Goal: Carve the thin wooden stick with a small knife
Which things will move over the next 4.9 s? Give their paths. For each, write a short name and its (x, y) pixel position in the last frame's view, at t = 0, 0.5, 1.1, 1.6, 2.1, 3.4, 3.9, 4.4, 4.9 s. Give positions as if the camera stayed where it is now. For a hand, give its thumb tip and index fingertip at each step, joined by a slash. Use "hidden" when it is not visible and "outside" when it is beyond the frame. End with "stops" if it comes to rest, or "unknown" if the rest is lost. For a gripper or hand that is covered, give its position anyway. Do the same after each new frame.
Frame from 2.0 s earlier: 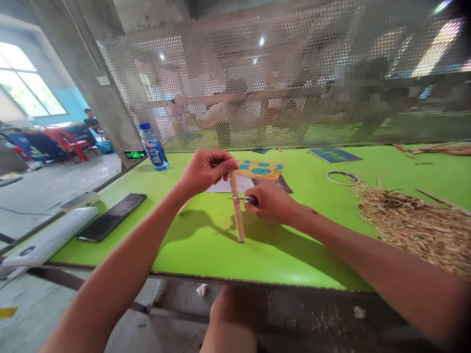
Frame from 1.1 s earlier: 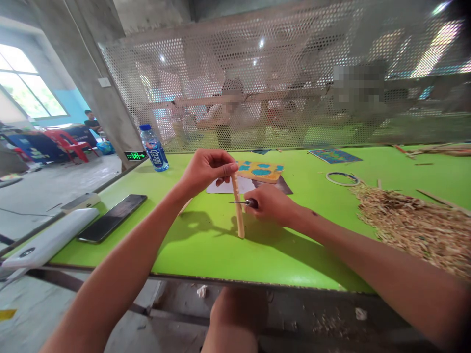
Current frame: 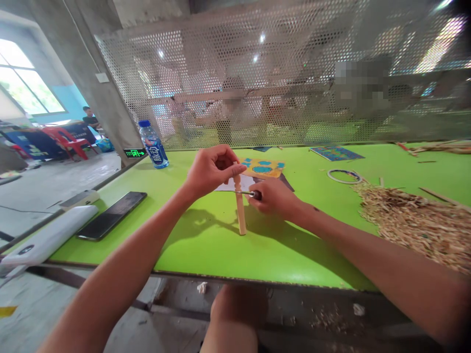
left hand: (249, 170)/(237, 168) (249, 169)/(245, 169) (245, 167)/(243, 170) (247, 167)/(246, 170) (248, 168)/(247, 170) (247, 171)/(246, 172) stops
right hand: (253, 198)/(258, 204) (256, 191)/(257, 194) (254, 192)/(257, 198) (250, 198)/(253, 203) (250, 198)/(253, 203) (246, 205)/(255, 211) (249, 208)/(257, 214) (251, 209)/(260, 217) (254, 209)/(260, 220)

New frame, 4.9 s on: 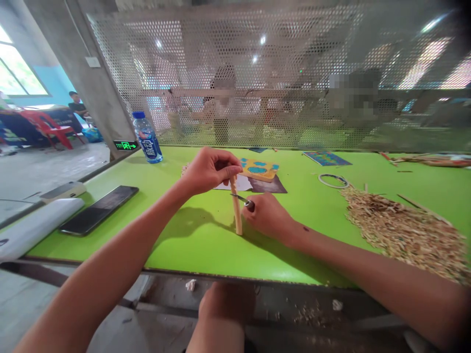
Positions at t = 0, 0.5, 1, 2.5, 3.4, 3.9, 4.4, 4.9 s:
small knife: (247, 203) (250, 206) (245, 199) (247, 204) (247, 204) (242, 202) (243, 206) (243, 214)
right hand: (248, 208)/(253, 219) (249, 207)/(254, 217) (245, 203)/(247, 209) (247, 213)/(255, 220) (245, 209)/(250, 218) (240, 207)/(244, 214) (243, 211)/(248, 221) (244, 218)/(250, 226)

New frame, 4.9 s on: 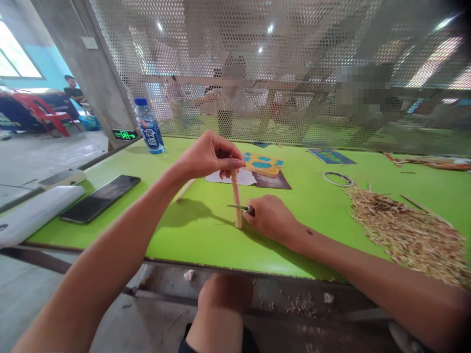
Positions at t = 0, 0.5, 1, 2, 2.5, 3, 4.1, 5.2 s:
thin wooden stick: (236, 196) (239, 197) (237, 196) (236, 197) (235, 197) (243, 207) (241, 202) (239, 201)
small knife: (247, 208) (247, 194) (248, 204) (246, 200) (247, 204) (250, 196) stops
left hand: (252, 169)/(243, 166) (254, 167)/(251, 166) (250, 168)/(245, 166) (248, 170)/(248, 172) (243, 171)/(244, 172) (253, 175)/(257, 175) (259, 171)/(262, 178) (252, 172)/(252, 180)
right hand: (248, 213)/(253, 220) (246, 200)/(247, 207) (247, 209)/(252, 217) (245, 205)/(249, 214) (248, 209)/(254, 220) (249, 197)/(250, 202) (248, 201)/(251, 205) (248, 202)/(248, 205)

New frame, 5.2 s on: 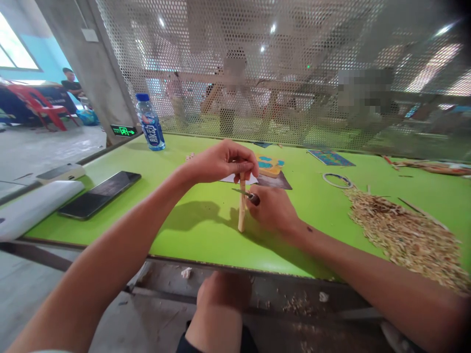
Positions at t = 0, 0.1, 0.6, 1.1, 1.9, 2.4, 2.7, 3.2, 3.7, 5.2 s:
small knife: (250, 196) (250, 195) (250, 201) (249, 205) (250, 198) (248, 206) (251, 207) (248, 206) (250, 203) (246, 201)
left hand: (256, 171)/(255, 179) (257, 171)/(258, 179) (257, 173)/(254, 180) (259, 176)/(250, 181) (258, 171)/(258, 175) (248, 174)/(248, 177) (247, 174)/(250, 176) (251, 174)/(252, 175) (244, 176)/(248, 174) (248, 174)/(250, 174)
right hand: (249, 201)/(249, 205) (249, 199)/(250, 201) (250, 206)/(251, 212) (249, 209)/(251, 215) (250, 203)/(251, 209) (249, 210)/(252, 215) (249, 207)/(252, 214) (248, 211)/(251, 216) (249, 208)/(253, 214) (245, 207)/(249, 212)

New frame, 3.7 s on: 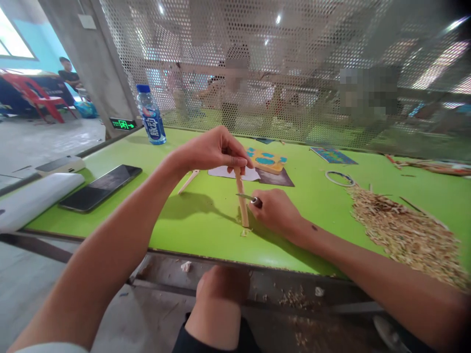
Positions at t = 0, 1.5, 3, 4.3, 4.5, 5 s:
small knife: (252, 199) (248, 197) (247, 211) (249, 213) (251, 215) (265, 215)
left hand: (248, 171)/(252, 169) (253, 170)/(254, 170) (256, 167)/(255, 168) (249, 159)/(241, 165) stops
right hand: (252, 204)/(255, 210) (248, 203)/(251, 208) (250, 210)/(255, 216) (252, 215)/(258, 221) (256, 217)/(260, 221) (273, 216)/(275, 220)

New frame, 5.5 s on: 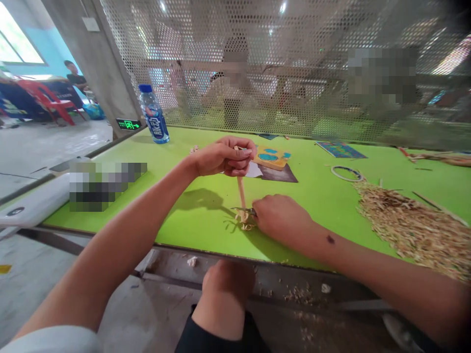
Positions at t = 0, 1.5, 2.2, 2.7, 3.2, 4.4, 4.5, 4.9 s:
thin wooden stick: (241, 190) (228, 175) stops
small knife: (252, 210) (246, 184) (240, 197) (240, 196) (243, 204) (245, 197) (242, 189) (238, 185)
left hand: (257, 155)/(248, 160) (244, 132)/(236, 141) (247, 132)/(239, 141) (242, 132)/(235, 140) (242, 134)/(234, 141) (239, 134)/(232, 141) (242, 133)/(235, 141) (247, 133)/(238, 142)
right hand: (260, 213)/(259, 218) (250, 188)/(246, 188) (242, 204)/(245, 205) (242, 201)/(245, 201) (247, 207)/(252, 211) (250, 200)/(251, 204) (246, 194)/(245, 193) (240, 191)/(240, 190)

